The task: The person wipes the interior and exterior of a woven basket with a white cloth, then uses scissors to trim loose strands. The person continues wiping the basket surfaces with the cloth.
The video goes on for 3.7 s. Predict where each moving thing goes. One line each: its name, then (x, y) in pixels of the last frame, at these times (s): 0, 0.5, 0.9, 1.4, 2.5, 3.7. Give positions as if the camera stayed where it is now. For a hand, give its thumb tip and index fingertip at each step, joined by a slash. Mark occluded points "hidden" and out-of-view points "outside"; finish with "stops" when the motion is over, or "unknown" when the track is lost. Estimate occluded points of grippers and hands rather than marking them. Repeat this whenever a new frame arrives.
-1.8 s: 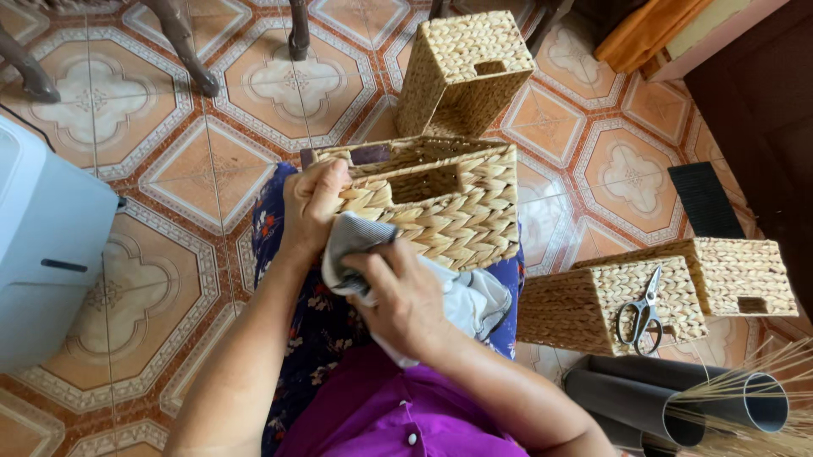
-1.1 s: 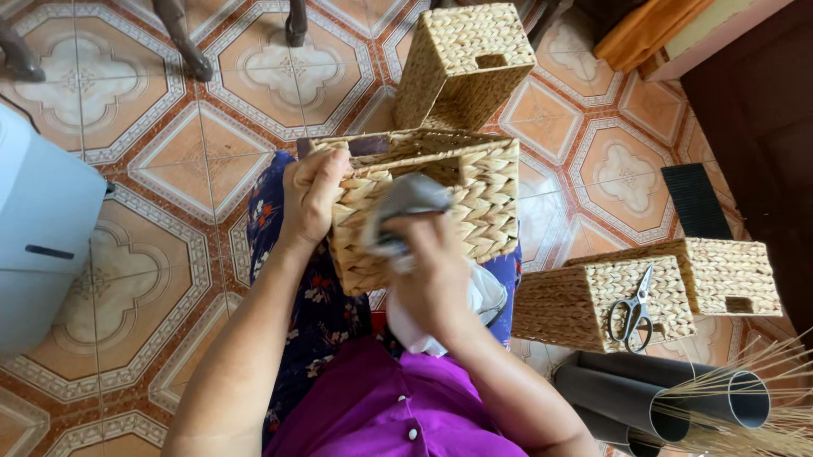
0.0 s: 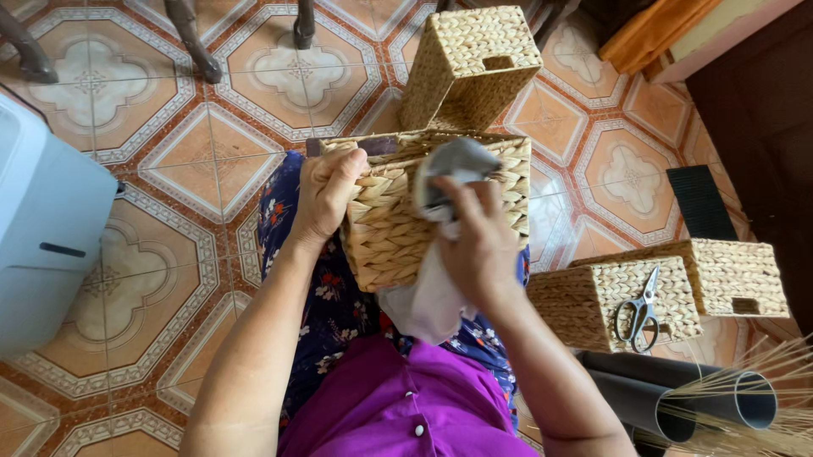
woven rectangular basket: (419, 209) (433, 207) (438, 194) (423, 207) (428, 203) (428, 197)
white cloth with grey trim: (438, 254) (465, 265) (381, 256) (445, 259) (459, 245) (485, 246)
left hand: (355, 154)/(353, 186) (347, 148)/(358, 173) (348, 149)/(352, 177) (347, 154)/(344, 185) (352, 148)/(349, 180) (359, 145)/(368, 174)
right hand: (449, 226)/(445, 183) (476, 247)/(479, 222) (381, 292)/(373, 270) (440, 264)/(447, 244) (468, 239)/(471, 200) (501, 215)/(517, 185)

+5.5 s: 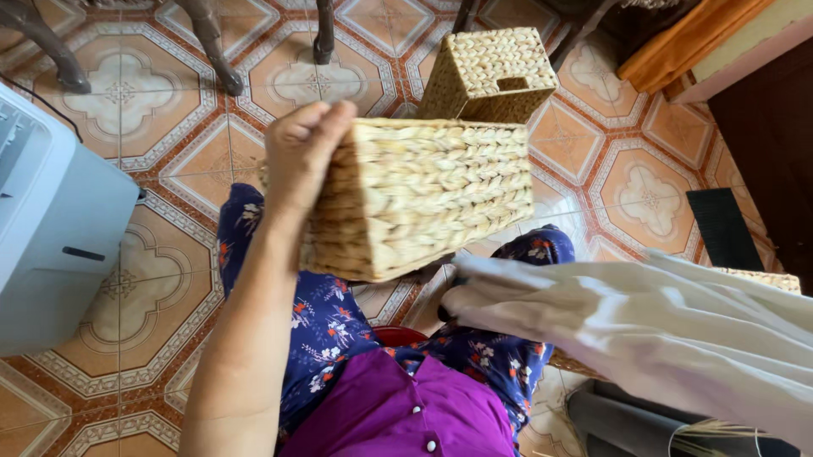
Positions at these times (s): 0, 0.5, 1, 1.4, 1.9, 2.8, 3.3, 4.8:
woven rectangular basket: (413, 193) (419, 221) (417, 224) (412, 217) (410, 209) (389, 213) (400, 213) (412, 206)
white cloth with grey trim: (648, 324) (569, 292) (531, 295) (496, 254) (495, 245) (482, 246) (491, 240) (475, 244)
left hand: (342, 111)/(345, 143) (318, 149)/(316, 182) (333, 161)/(327, 191) (333, 154)/(334, 175) (333, 144)/(337, 157) (326, 143)/(332, 149) (324, 145)/(333, 157) (324, 142)/(331, 162)
right hand: outside (597, 255)/(608, 245) (546, 247)/(551, 235) (478, 236)/(512, 200) (471, 210)/(474, 177) (425, 229)/(422, 197) (429, 223)/(443, 186) (454, 241)/(452, 208)

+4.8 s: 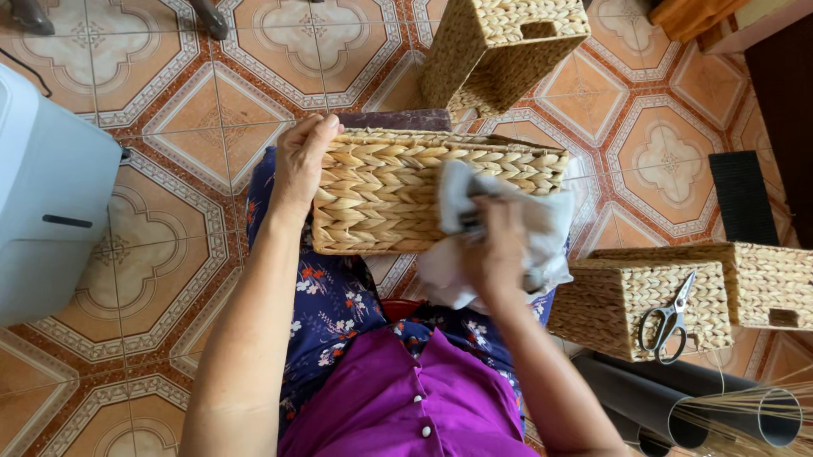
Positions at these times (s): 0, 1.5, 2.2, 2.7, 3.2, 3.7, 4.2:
woven rectangular basket: (429, 190) (431, 181) (427, 197) (439, 163) (423, 194) (421, 191) (441, 195)
white cloth with grey trim: (498, 235) (454, 246) (499, 247) (449, 225) (503, 244) (492, 244) (568, 289)
left hand: (332, 118)/(340, 140) (320, 124)/(334, 134) (325, 123)/(338, 132) (303, 111)/(334, 138) (310, 109)/(333, 137) (314, 114)/(337, 142) (347, 147)/(335, 127)
right hand: (475, 230)/(476, 195) (374, 264)/(369, 223) (518, 222)/(541, 195) (350, 216)/(347, 176) (522, 203)/(549, 177) (438, 237)/(450, 203) (637, 276)/(635, 260)

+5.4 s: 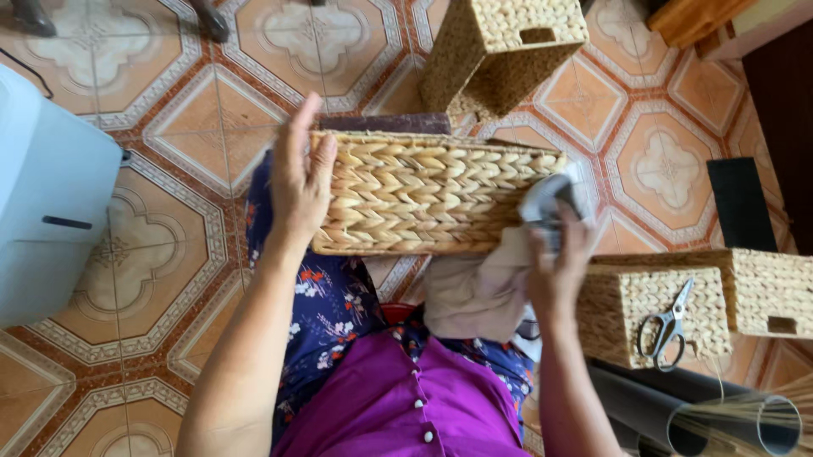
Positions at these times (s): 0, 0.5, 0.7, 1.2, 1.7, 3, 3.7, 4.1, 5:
white cloth with grey trim: (502, 273) (427, 263) (435, 252) (430, 255) (470, 246) (403, 263) (465, 251) (451, 246) (495, 271)
left hand: (335, 138)/(328, 109) (309, 130)/(332, 133) (308, 133)/(332, 135) (296, 133)/(331, 133) (294, 135)/(325, 140) (306, 137)/(326, 143) (302, 133)/(323, 139) (302, 136)/(320, 141) (542, 156)/(521, 158)
right hand: (536, 227)/(558, 201) (340, 261)/(339, 210) (442, 238)/(438, 207) (366, 244)/(375, 196) (491, 216)/(508, 178) (347, 256)/(340, 210) (481, 231)/(501, 194) (459, 223)/(474, 186) (552, 254)/(552, 240)

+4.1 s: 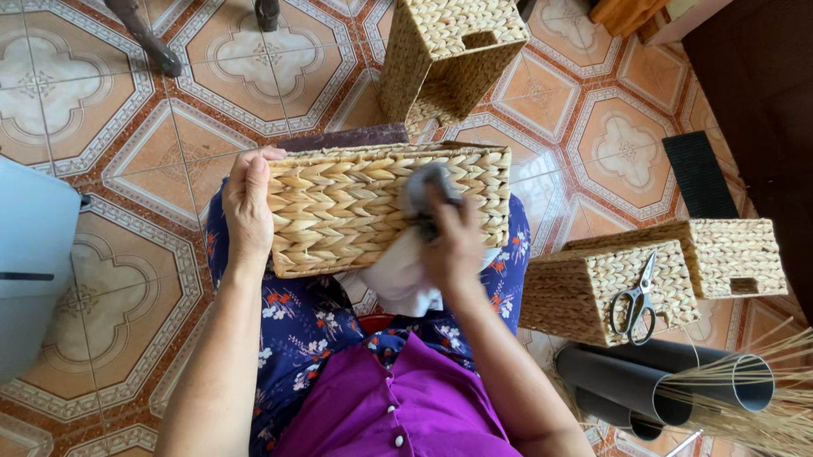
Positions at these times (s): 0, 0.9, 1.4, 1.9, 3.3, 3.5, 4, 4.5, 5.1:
woven rectangular basket: (387, 207) (377, 201) (426, 177) (414, 209) (403, 223) (416, 221) (409, 220) stops
white cloth with grey trim: (417, 251) (469, 271) (612, 285) (519, 279) (492, 267) (482, 281) (492, 263) (419, 318) (464, 287)
left hand: (258, 163)/(278, 165) (490, 156)/(472, 160) (299, 87)/(319, 130) (298, 127)/(313, 159) (330, 159)/(323, 196) (327, 153)/(329, 183) (328, 155)/(318, 192) (320, 144)/(314, 179) (322, 142)/(322, 178)
right hand: (422, 228)/(430, 191) (520, 248)/(520, 234) (702, 231)/(685, 216) (544, 235)/(549, 217) (486, 229)/(501, 194) (393, 272)/(387, 228) (500, 201)/(517, 166) (324, 321)/(293, 285) (479, 255)/(492, 223)

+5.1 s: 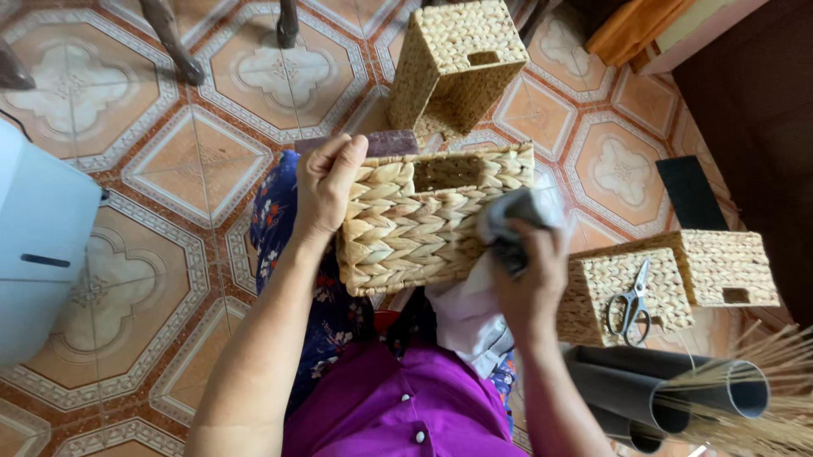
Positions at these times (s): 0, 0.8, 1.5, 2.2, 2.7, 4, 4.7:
woven rectangular basket: (432, 218) (440, 220) (439, 210) (392, 231) (398, 214) (407, 183) (420, 161)
white cloth with grey trim: (485, 282) (517, 285) (489, 315) (491, 313) (617, 319) (507, 263) (469, 199)
left hand: (359, 142)/(356, 175) (348, 144)/(350, 169) (325, 217)/(349, 171) (467, 165)/(454, 115) (409, 161)/(406, 136) (309, 135)/(295, 114) (296, 126)/(307, 122)
right hand: (499, 252)/(513, 221) (554, 248)/(574, 222) (530, 271)/(533, 241) (506, 264)/(495, 262) (586, 275)/(579, 270) (513, 219)/(516, 210) (369, 179)/(370, 140)

